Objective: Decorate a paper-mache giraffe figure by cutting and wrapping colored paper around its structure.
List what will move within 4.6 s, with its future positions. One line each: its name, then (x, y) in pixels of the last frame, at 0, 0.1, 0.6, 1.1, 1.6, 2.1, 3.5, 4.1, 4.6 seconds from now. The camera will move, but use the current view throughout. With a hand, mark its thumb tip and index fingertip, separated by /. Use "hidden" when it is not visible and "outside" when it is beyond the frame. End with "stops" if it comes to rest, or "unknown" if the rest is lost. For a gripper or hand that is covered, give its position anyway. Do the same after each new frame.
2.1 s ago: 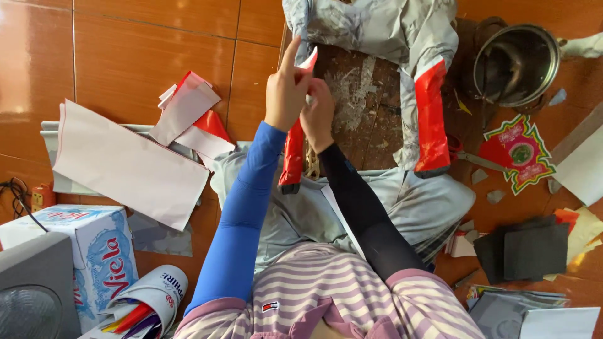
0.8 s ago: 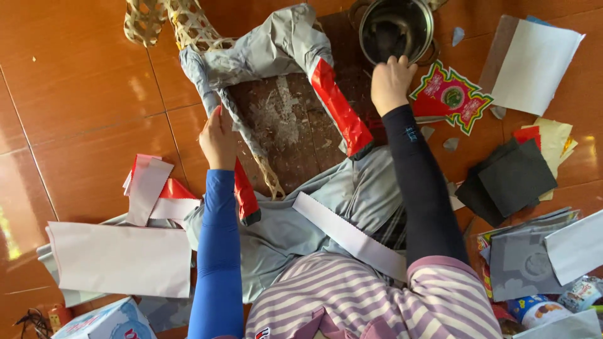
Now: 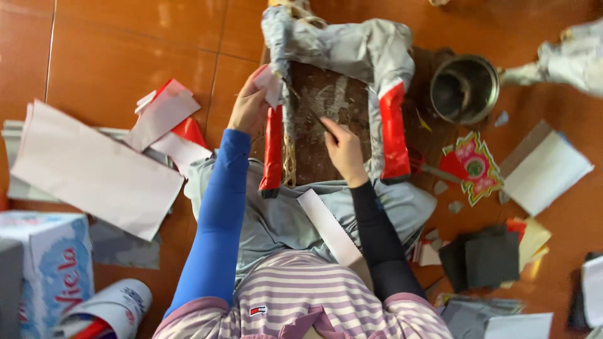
paper-mache giraffe figure: (339, 49) (339, 49) (339, 49) (339, 49) (339, 49) (301, 42) (232, 144) (222, 144) (208, 121)
glue brush: (306, 105) (299, 107) (428, 97) (458, 120) stops
black paper sheet: (492, 259) (492, 259) (492, 259) (492, 259) (492, 259) (492, 259) (492, 259) (473, 219) (478, 206)
red paper wrapping strip: (269, 87) (271, 93) (268, 100) (281, 107) (277, 100) (265, 105) (339, 166) stops
left hand: (266, 86)/(265, 64) (269, 92)/(269, 69) (274, 109)/(275, 75) (264, 80)/(276, 72) (280, 108)/(261, 89) (278, 114)/(252, 87) (165, 222)/(186, 204) (200, 203)/(216, 191) (212, 211)/(222, 205)
right hand: (329, 132)/(326, 118) (318, 138)/(314, 124) (418, 138)/(419, 127) (287, 119)/(285, 128) (289, 110)/(286, 111) (267, 84)/(262, 89) (322, 178)/(319, 156) (432, 213)/(440, 208) (449, 202)/(450, 206)

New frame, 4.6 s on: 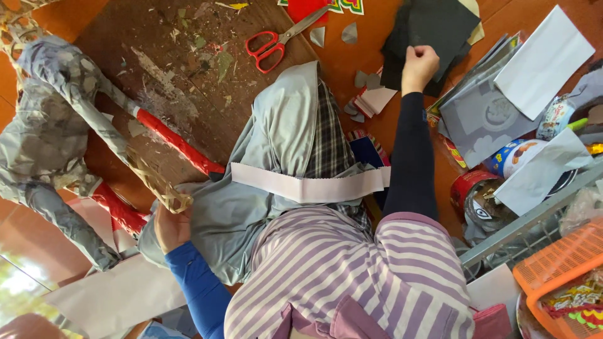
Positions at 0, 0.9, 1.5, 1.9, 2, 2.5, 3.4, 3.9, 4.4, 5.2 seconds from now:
paper-mache giraffe figure: (49, 127) (81, 53) stops
black paper sheet: (439, 30) (160, 140) (231, 86) (177, 148) (160, 153) (141, 168) (88, 203) (150, 215) (162, 218) (158, 214)
left hand: (161, 200)/(170, 188) (223, 116)/(232, 113) (254, 146)/(286, 136) (209, 131)/(217, 118) (199, 137)/(209, 122) (190, 139)/(196, 127) (203, 142)/(196, 127) (213, 134)/(205, 127) (223, 121)/(198, 107) (227, 112)/(220, 102)
right hand: (411, 46)/(414, 49) (250, 147)/(220, 126) (292, 79)/(280, 80) (251, 119)/(243, 113) (242, 122)/(234, 113) (235, 114)/(230, 107) (206, 126)/(209, 121) (226, 129)/(232, 128) (231, 156)/(231, 147) (211, 160)/(209, 142)

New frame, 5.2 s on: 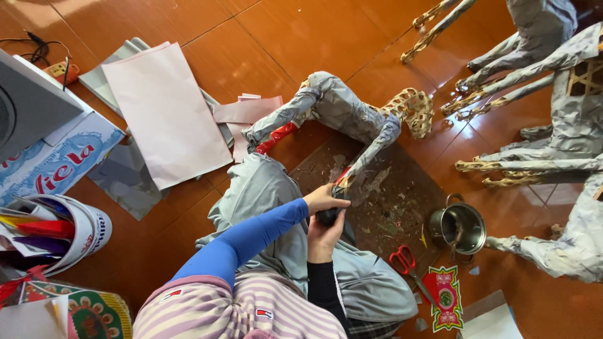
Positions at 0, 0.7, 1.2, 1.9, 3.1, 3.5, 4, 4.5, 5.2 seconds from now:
paper-mache giraffe figure: (347, 111) (347, 111) (347, 111) (366, 154) (392, 74) (390, 78) (400, 154) stops
black paper sheet: (329, 209) (330, 210) (345, 208) (349, 192) (352, 187) (346, 189) (352, 192) (364, 201) (364, 201)
long red-and-white paper strip: (317, 261) (317, 261) (317, 261) (342, 250) (475, 180) (453, 204) (425, 231) (418, 210) (413, 208)
left hand: (348, 204)/(342, 193) (351, 197)/(353, 188) (363, 193)/(365, 179) (354, 192)/(354, 176) (351, 193)/(352, 173) (348, 194)/(349, 174) (352, 165)/(345, 158) (350, 175)/(350, 178) (342, 171)/(342, 176)
right hand: (313, 207)/(318, 198) (348, 186)/(363, 180) (359, 163)/(385, 155) (346, 235)/(358, 220) (488, 167)/(495, 165) (470, 180)/(467, 174) (376, 203)/(383, 189) (369, 211)/(375, 194) (376, 205)/(377, 201)

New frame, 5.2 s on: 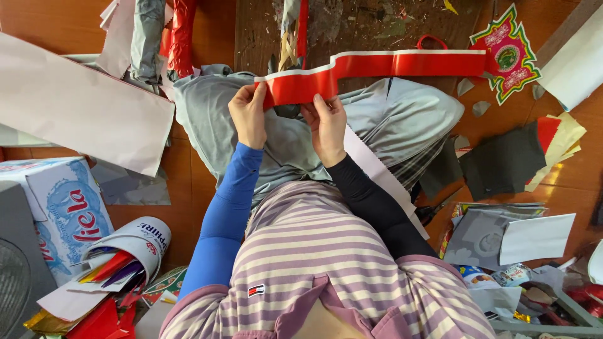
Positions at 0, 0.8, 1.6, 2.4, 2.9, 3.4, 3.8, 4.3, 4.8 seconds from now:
paper-mache giraffe figure: (290, 19) (290, 19) (289, 12) (289, 24) (285, 27) (290, 27) outside outside outside
black paper sheet: (287, 110) (289, 115) (294, 119) (292, 115) (288, 116) (289, 117) (287, 113) (283, 117) (278, 120)
long red-and-white paper strip: (367, 64) (372, 66) (335, 55) (335, 54) (300, 38) (283, 31) (252, 17) (346, 33) (334, 53)
left hand: (260, 82)/(265, 86) (297, 95)/(278, 76) (284, 99)/(248, 70) (294, 80)/(276, 58) (293, 85)/(276, 62) (294, 93)/(260, 43) outside (302, 54)/(284, 22) (291, 72)/(272, 51)
right hand: (319, 96)/(319, 89) (314, 98)/(311, 103) (278, 73)/(273, 77) (311, 72)/(303, 72) (296, 65)/(284, 68) (288, 49)/(277, 48) (288, 49)/(276, 49) (305, 57)/(299, 49) (305, 76)/(299, 77)

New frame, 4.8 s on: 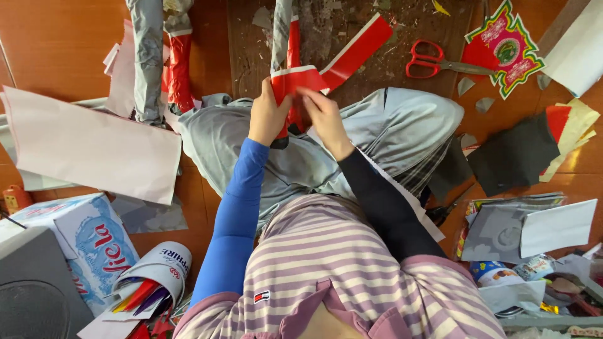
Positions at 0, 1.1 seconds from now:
left hand: (291, 95)/(272, 77) (288, 84)/(270, 64)
right hand: (304, 98)/(299, 99) (305, 80)/(296, 83)

